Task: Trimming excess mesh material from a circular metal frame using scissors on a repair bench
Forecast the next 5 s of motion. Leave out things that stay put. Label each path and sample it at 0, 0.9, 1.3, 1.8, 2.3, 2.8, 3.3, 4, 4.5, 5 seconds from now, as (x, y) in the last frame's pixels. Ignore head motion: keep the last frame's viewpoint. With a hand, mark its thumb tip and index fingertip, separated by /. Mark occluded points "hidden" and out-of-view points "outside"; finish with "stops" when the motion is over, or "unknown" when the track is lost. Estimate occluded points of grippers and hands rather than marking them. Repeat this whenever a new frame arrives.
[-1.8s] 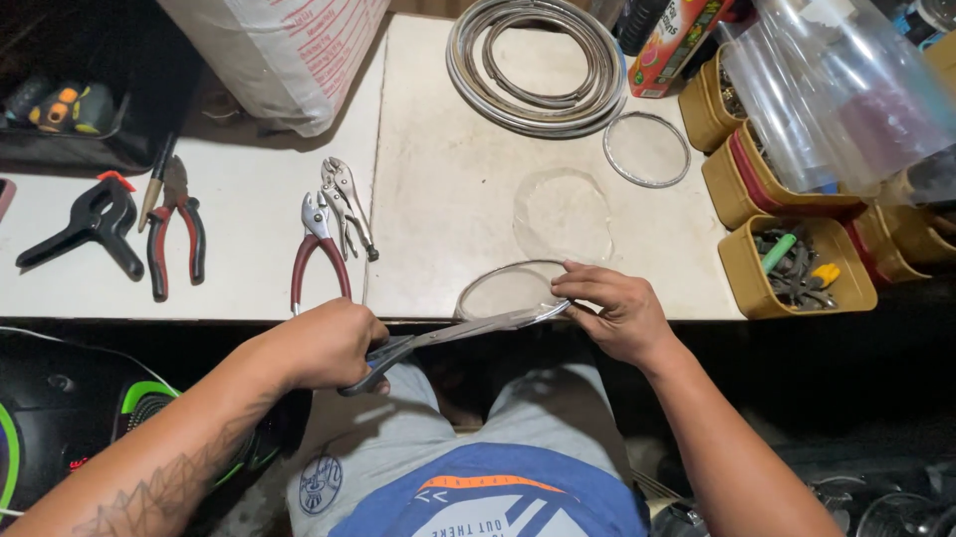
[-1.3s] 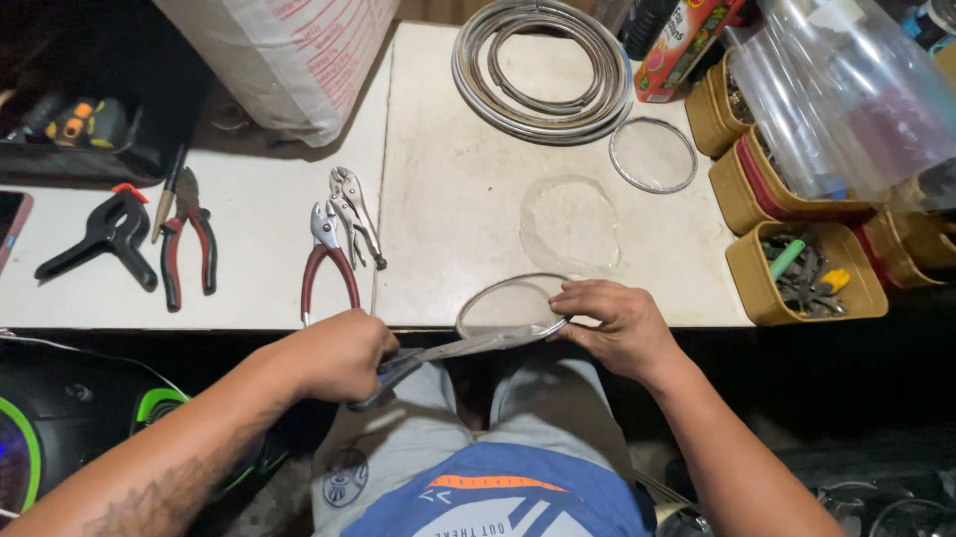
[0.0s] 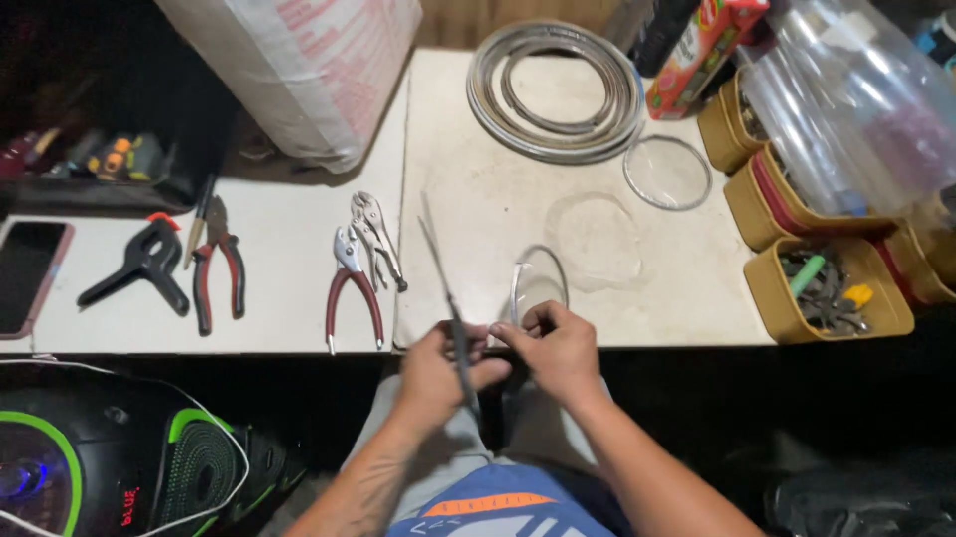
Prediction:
black-handled scissors: (451, 309) (462, 299) (469, 330) (449, 372) (446, 385) (483, 417) (490, 430) (475, 425) (485, 423) (515, 405)
circular metal frame with mesh: (539, 295) (511, 416) (520, 467) (518, 498) (530, 349) (536, 325) (532, 329) (521, 336) (520, 335) (555, 339)
left hand: (511, 367)/(482, 332) (489, 359)/(472, 341) (494, 394)/(480, 383) (466, 444)/(444, 424) (457, 463)/(434, 435) (480, 489)/(448, 484) (488, 500)/(464, 490) (469, 513)/(453, 506) (476, 509)/(460, 501) (503, 483)/(471, 476)
right hand: (501, 328)/(526, 326) (508, 340)/(509, 338) (523, 373)/(522, 379) (545, 435)/(529, 423) (547, 381)/(562, 373) (538, 373)/(562, 340) (528, 382)/(555, 353) (508, 402)/(541, 274) (510, 400)/(550, 266) (589, 288)/(570, 303)

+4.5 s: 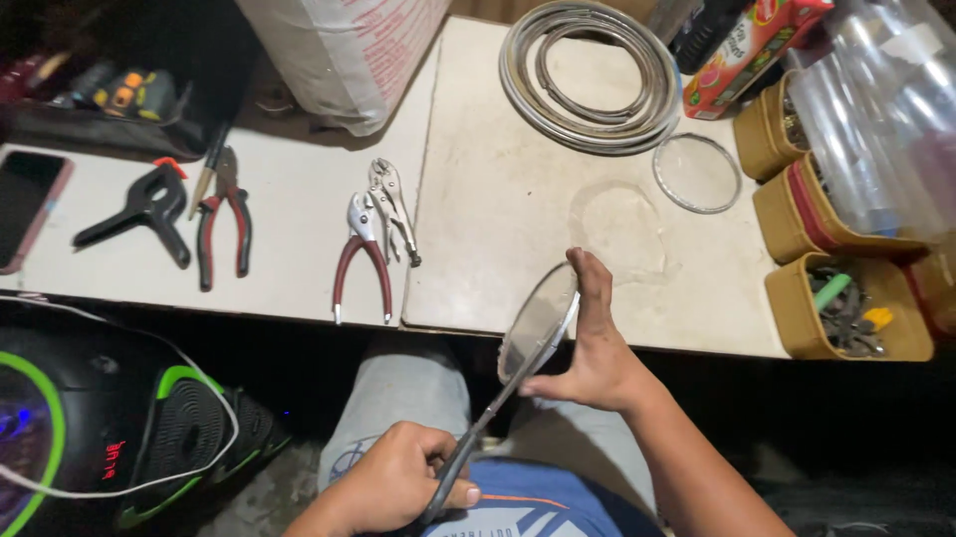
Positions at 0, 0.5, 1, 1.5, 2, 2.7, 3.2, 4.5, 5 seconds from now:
black-handled scissors: (491, 410) (524, 395) (569, 389) (567, 398) (566, 402) (519, 412) (518, 405) (451, 315) (460, 306)
circular metal frame with mesh: (539, 324) (575, 332) (629, 306) (649, 318) (654, 327) (607, 353) (617, 342) (521, 285) (524, 287)
left hand: (476, 497)/(460, 488) (506, 473)/(473, 464) (539, 464)/(502, 458) (537, 474)/(500, 474) (526, 478)/(487, 478) (461, 478)/(430, 460) (467, 454)/(422, 445) (379, 336)/(378, 331) (393, 320)/(388, 318)
right hand: (522, 390)/(578, 255) (618, 282)/(594, 296) (716, 258)/(657, 260) (734, 270)/(681, 285) (729, 305)/(719, 277) (680, 342)/(658, 339) (695, 338)/(673, 335) (562, 318)/(543, 307) (564, 330)/(548, 313)

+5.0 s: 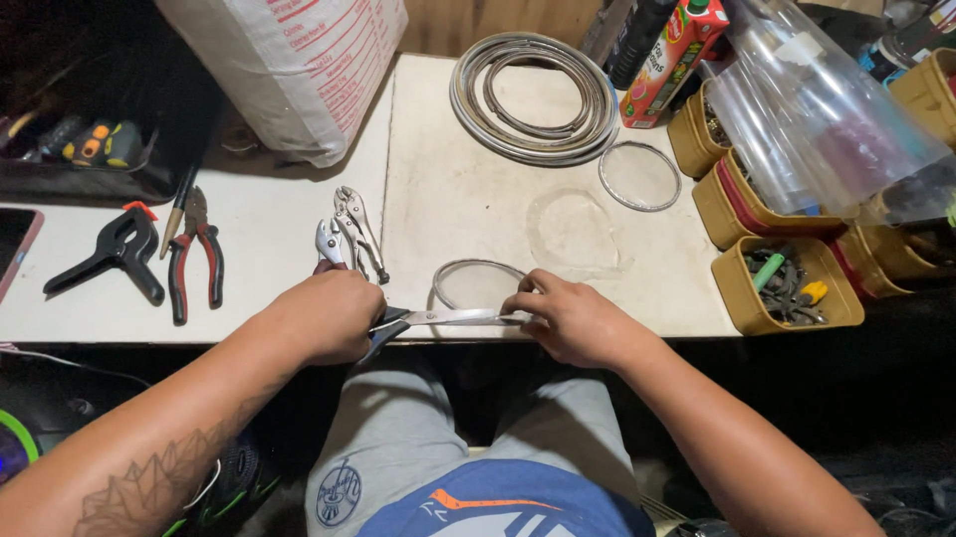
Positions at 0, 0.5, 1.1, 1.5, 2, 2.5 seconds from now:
black-handled scissors: (426, 316) (429, 317) (437, 318) (442, 317) (440, 325) (412, 293)
circular metal frame with mesh: (484, 292) (491, 294) (493, 296) (497, 298) (515, 307) (521, 316)
left hand: (361, 334)/(357, 334) (360, 336)/(362, 336) (369, 326)/(373, 323) (375, 329)/(379, 331) (369, 341)/(371, 345) (407, 352)/(374, 339)
right hand: (526, 329)/(509, 314) (488, 304)/(492, 305) (494, 299)/(499, 304) (496, 291)/(501, 298) (508, 284)/(507, 293) (535, 269)/(541, 274)

